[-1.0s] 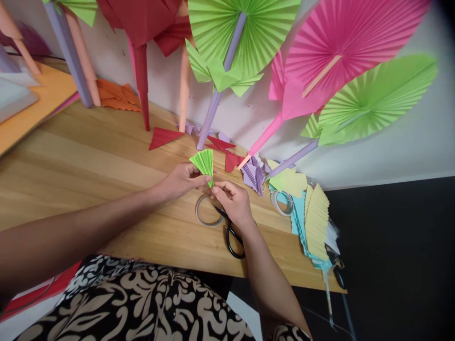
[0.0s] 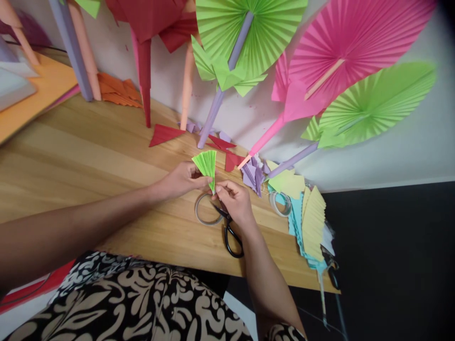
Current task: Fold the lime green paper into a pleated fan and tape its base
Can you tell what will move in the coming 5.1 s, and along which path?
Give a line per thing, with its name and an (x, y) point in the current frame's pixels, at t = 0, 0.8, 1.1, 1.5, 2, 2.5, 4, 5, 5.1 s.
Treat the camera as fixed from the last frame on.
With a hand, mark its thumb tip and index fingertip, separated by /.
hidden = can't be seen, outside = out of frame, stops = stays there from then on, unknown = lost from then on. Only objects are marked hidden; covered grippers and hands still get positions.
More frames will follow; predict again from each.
small lime green pleated paper fan: (207, 166) (209, 168) (209, 168) (218, 180) (223, 177) (214, 170) (195, 176) (160, 189) (160, 189)
left hand: (216, 183)/(214, 180) (216, 184)/(212, 184) (216, 186)/(212, 183) (216, 186)/(213, 184) (217, 175)/(209, 177) (213, 170)/(214, 165) (181, 160)/(181, 161) (196, 214)/(203, 212) (203, 210)/(207, 210)
right hand: (214, 187)/(211, 191) (215, 188)/(212, 195) (214, 187)/(212, 194) (223, 183)/(221, 178) (234, 178)/(231, 175) (222, 182)/(218, 176) (219, 179)/(218, 172) (242, 212)/(240, 211) (240, 227)/(237, 217)

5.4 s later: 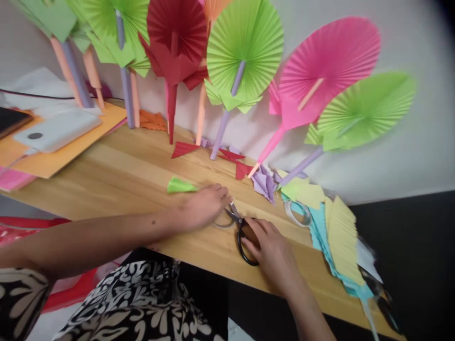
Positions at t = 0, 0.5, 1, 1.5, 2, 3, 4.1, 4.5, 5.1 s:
small lime green pleated paper fan: (181, 187) (181, 187) (189, 190) (184, 180) (186, 184) (193, 177) stops
left hand: (224, 205)/(226, 203) (234, 230)/(231, 236) (189, 193)/(188, 193) (202, 178)/(201, 189) (202, 183)/(208, 183) (202, 179)/(202, 175) (201, 180)/(207, 164) stops
right hand: (244, 236)/(241, 218) (243, 236)/(241, 216) (235, 217)/(230, 206) (213, 180)/(209, 173) (214, 183)/(211, 182) (211, 186)/(210, 191) (211, 186)/(208, 193) (209, 186)/(206, 191) (211, 189)/(205, 190)

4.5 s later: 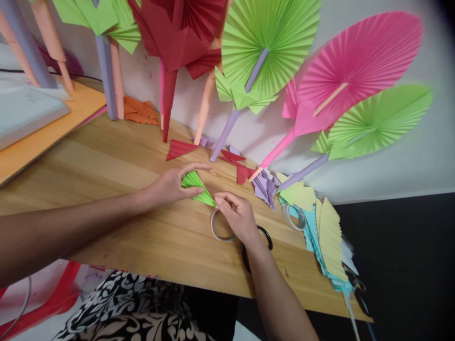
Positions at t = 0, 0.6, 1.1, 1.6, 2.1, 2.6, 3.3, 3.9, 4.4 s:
small lime green pleated paper fan: (198, 189) (199, 188) (199, 189) (198, 186) (198, 187) (198, 180) (207, 218) (233, 227) (232, 221)
left hand: (205, 190)/(210, 169) (205, 188)/(210, 169) (204, 189)/(210, 169) (204, 187)/(210, 168) (204, 187)/(210, 167) (203, 172)/(202, 153) (224, 213)/(229, 195) (244, 245)/(229, 242) (245, 239)/(232, 238)
right hand: (215, 197)/(209, 202) (216, 200)/(208, 201) (220, 196)/(208, 199) (216, 200)/(209, 202) (216, 199)/(209, 202) (229, 193)/(224, 188) (236, 264)/(227, 245) (223, 253)/(214, 248) (230, 263)/(211, 252)

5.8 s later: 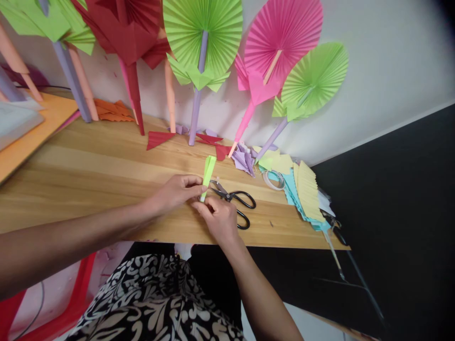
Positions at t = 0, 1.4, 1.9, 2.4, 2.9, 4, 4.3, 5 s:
small lime green pleated paper fan: (208, 175) (176, 175) (175, 170) stops
black-handled scissors: (234, 200) (231, 199) (236, 203) (253, 219) (267, 227) (261, 206) (268, 212) (268, 212)
thin roll of white tape: (209, 193) (209, 193) (209, 193) (220, 200) (238, 185) (233, 182) (234, 189) (229, 186)
left hand: (210, 189)/(204, 195) (170, 182)/(153, 186) (211, 181)/(211, 177) (231, 187)/(231, 188) (240, 188)/(244, 183) (226, 196)/(223, 202) (228, 201)/(227, 206) (228, 196)/(234, 179)
right hand: (195, 200)/(202, 215) (235, 209)/(233, 195) (240, 214)/(241, 199) (256, 220)/(254, 207) (276, 233)/(266, 216) (250, 203)/(246, 193) (237, 191)/(233, 200) (227, 198)/(224, 194)

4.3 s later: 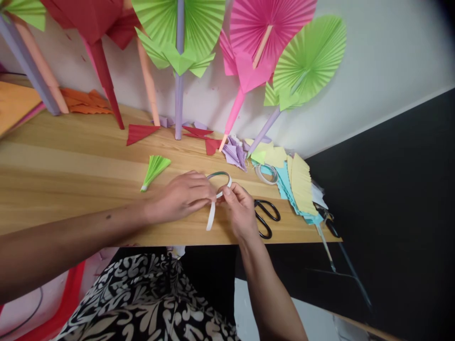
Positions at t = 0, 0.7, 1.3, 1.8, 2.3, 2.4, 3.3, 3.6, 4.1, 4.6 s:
small lime green pleated paper fan: (156, 170) (156, 170) (156, 170) (156, 170) (151, 178) (171, 167) (180, 157) (173, 151) (176, 161) (183, 159)
left hand: (213, 199)/(213, 205) (213, 194)/(219, 175) (212, 202)/(227, 198) (147, 161)/(148, 161) (145, 158)/(141, 164) (152, 142)/(151, 151) (179, 158)/(181, 154) (170, 144)/(172, 138) (174, 152)/(178, 144) (179, 160)/(182, 150)
right hand: (224, 188)/(220, 197) (211, 196)/(210, 191) (230, 182)/(225, 193) (211, 180)/(208, 176) (159, 174)/(161, 175) (173, 170)/(174, 171) (191, 161)/(194, 147) (191, 160)/(191, 157) (184, 164)/(182, 162) (190, 156)/(191, 165)

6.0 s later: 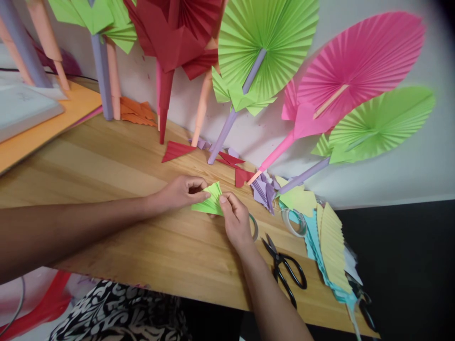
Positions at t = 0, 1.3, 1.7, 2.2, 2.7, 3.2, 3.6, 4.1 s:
small lime green pleated paper fan: (210, 200) (201, 202) (205, 190) (202, 187) stops
thin roll of white tape: (250, 226) (250, 226) (250, 226) (250, 226) (245, 231) (255, 211) (260, 208) (260, 208)
left hand: (213, 195)/(202, 199) (208, 208)/(211, 198) (204, 192)/(202, 192) (198, 186)/(193, 185) (202, 187)/(197, 183) (202, 193)/(200, 184) (203, 191)/(202, 185) (202, 186)/(202, 182)
right hand: (220, 196)/(217, 206) (212, 203)/(207, 198) (218, 199)/(215, 196) (219, 196)/(215, 193) (237, 240)/(237, 234) (254, 220)/(250, 223) (296, 224)/(297, 211) (331, 248)/(326, 246)

